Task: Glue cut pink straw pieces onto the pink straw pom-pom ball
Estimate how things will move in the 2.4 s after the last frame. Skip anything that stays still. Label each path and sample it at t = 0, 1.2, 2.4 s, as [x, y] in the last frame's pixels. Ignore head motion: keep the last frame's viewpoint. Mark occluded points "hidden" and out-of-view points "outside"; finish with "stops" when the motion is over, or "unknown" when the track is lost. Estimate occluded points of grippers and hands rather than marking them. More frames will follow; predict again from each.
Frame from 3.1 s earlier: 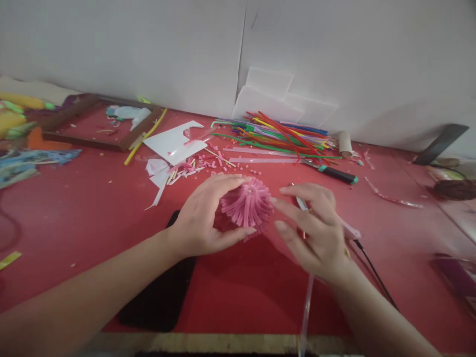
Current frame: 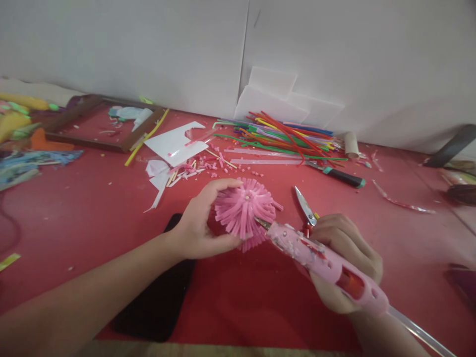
pink hot glue gun: [327, 265] [335, 267] [321, 273]

